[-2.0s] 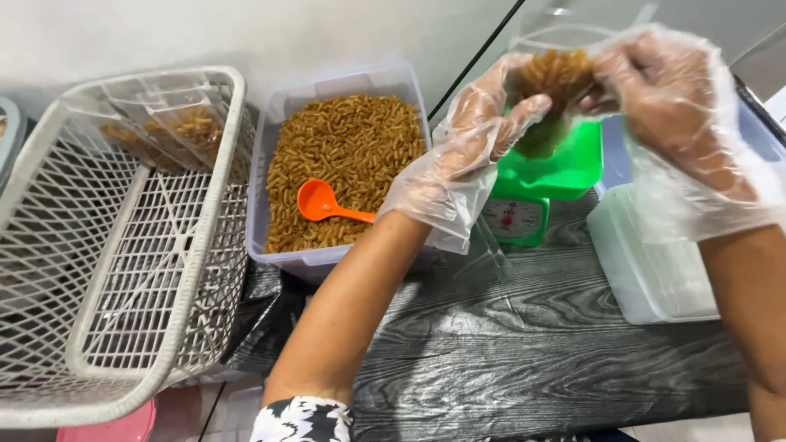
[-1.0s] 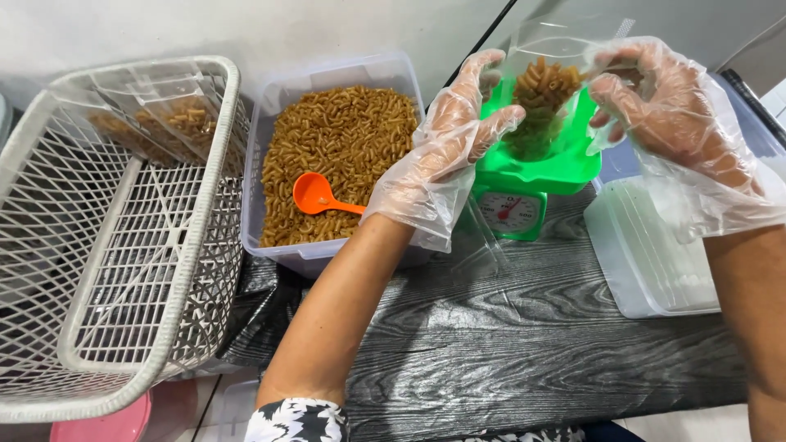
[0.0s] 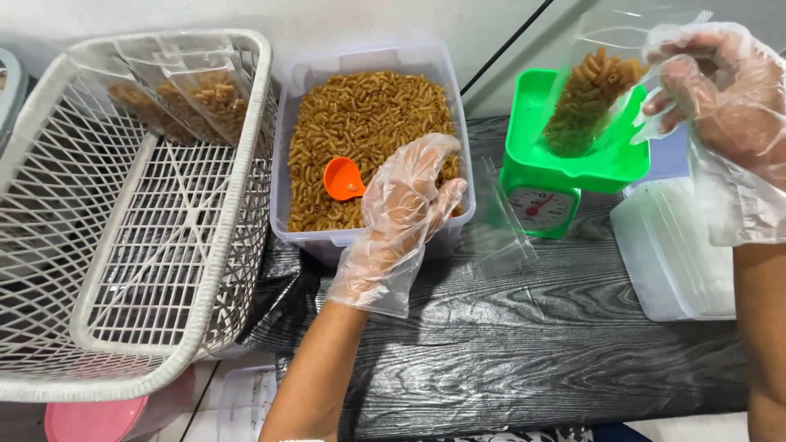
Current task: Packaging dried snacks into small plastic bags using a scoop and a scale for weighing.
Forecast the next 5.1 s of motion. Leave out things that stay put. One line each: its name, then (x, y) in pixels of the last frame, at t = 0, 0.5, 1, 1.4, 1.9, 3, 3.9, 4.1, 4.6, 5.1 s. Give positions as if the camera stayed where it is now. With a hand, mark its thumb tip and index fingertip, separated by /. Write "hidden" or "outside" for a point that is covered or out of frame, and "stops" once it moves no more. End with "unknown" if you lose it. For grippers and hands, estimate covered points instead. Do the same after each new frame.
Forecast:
clear bag filled with brown snacks: (592, 88) (590, 88) (452, 262) (425, 306) (431, 307) (433, 310) (431, 310) (433, 312) (422, 315) (314, 321)
left hand: (457, 175)/(455, 147) (456, 175)/(455, 150) (470, 271)/(468, 222) (411, 310)/(420, 292) (411, 305)/(422, 297) (418, 301)/(420, 298) (414, 299)/(416, 297) (417, 300)/(420, 298) (420, 327)/(405, 280) (301, 385)/(237, 290)
right hand: (665, 62)/(673, 47) (664, 27)/(667, 42) (489, 223)/(490, 226) (443, 292)/(436, 287) (462, 298)/(456, 300) (453, 300)/(449, 299) (453, 301)/(449, 298) (451, 300)/(445, 298) (440, 301)/(442, 303) (287, 255)/(322, 292)

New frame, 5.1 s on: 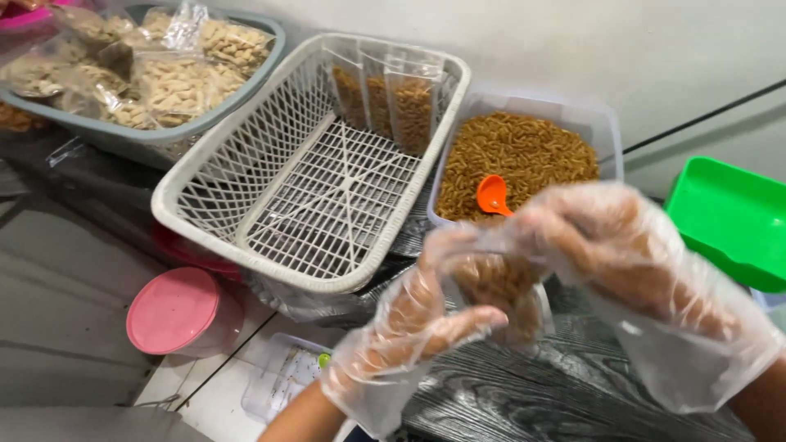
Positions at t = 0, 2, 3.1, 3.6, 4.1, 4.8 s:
clear bag filled with brown snacks: (501, 282) (352, 99) stops
small clear zip bag: hidden hidden (651, 403) (580, 346) (457, 261) (462, 252)
orange plastic scoop: (497, 200) (497, 200) (497, 200) (497, 200) (507, 209) (497, 161)
left hand: (500, 319)/(475, 230) (506, 207)/(501, 208) outside/(675, 355) (605, 375)/(581, 299) (497, 262)/(450, 218) (498, 259)/(460, 212)
right hand: (524, 218)/(525, 259) (667, 291)/(632, 258) (676, 374)/(680, 391) (638, 333)/(637, 326) (552, 237)/(542, 228) (537, 184)/(529, 184)

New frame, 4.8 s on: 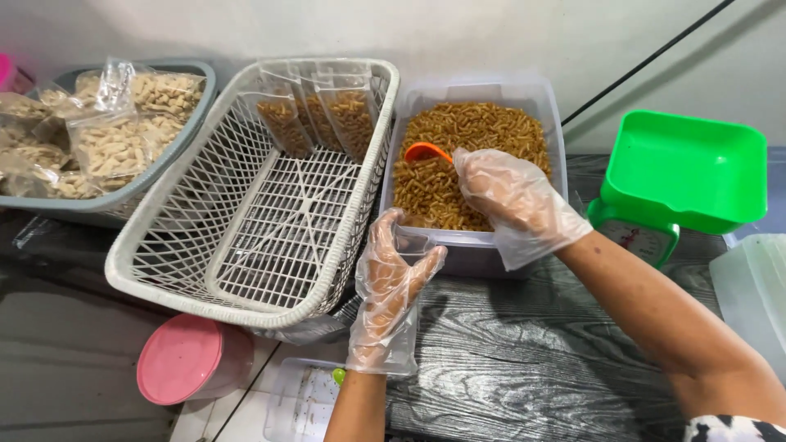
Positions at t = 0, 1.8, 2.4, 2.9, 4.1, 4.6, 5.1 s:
orange plastic scoop: (437, 152) (435, 235) (474, 188) (476, 201) (447, 215) (495, 187) (483, 211)
right hand: (472, 169)/(467, 169) (468, 275)/(452, 245) (482, 201)/(480, 189) (501, 203)/(499, 192) (472, 260)/(471, 246) (514, 213)/(507, 196) (515, 220)/(510, 205)

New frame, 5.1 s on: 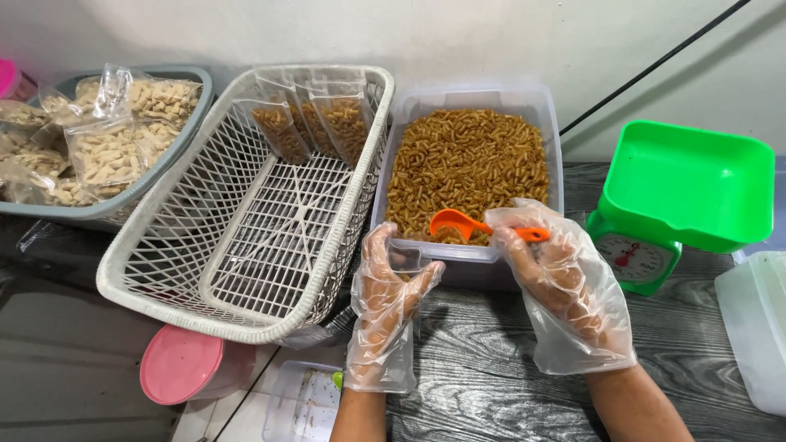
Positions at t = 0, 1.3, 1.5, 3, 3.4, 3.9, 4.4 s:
orange plastic scoop: (474, 226) (482, 219) (481, 220) (446, 237) (442, 241) (440, 245) (470, 213)
right hand: (506, 236)/(501, 220) (512, 223)/(520, 213) (515, 222)/(520, 213) (473, 273)/(473, 262) (459, 288)/(456, 269) (464, 307)/(451, 295) (479, 241)/(497, 229)

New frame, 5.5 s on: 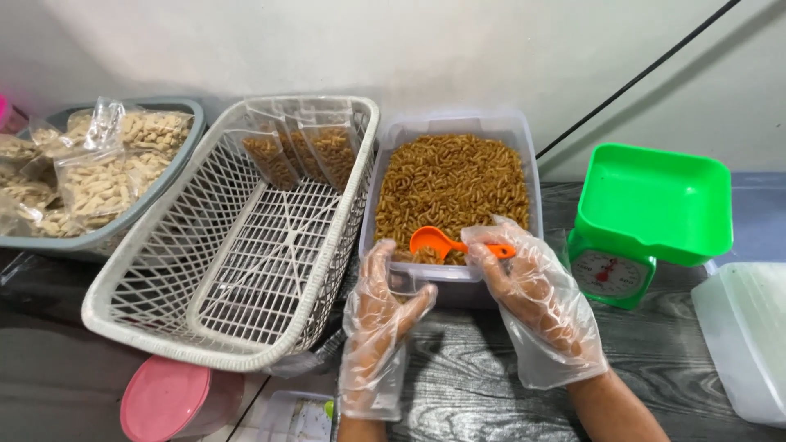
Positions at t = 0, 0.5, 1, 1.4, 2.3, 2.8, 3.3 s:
small clear zip bag: (403, 290) (401, 276) (391, 272) (391, 272) (394, 257) (394, 256) (394, 264)
orange plastic scoop: (451, 246) (459, 238) (439, 219) (414, 221) (415, 207) (416, 203) (413, 229)
left hand: (434, 289)/(392, 241) (432, 283)/(418, 233) (420, 273)/(387, 223) (413, 272)/(375, 229) (419, 259)/(372, 225) stops
right hand: (485, 266)/(467, 249) (490, 242)/(481, 231) (461, 232)/(453, 216) (446, 228)/(435, 219) (464, 252)/(455, 225) (463, 257)/(447, 239) (442, 240)/(435, 224)

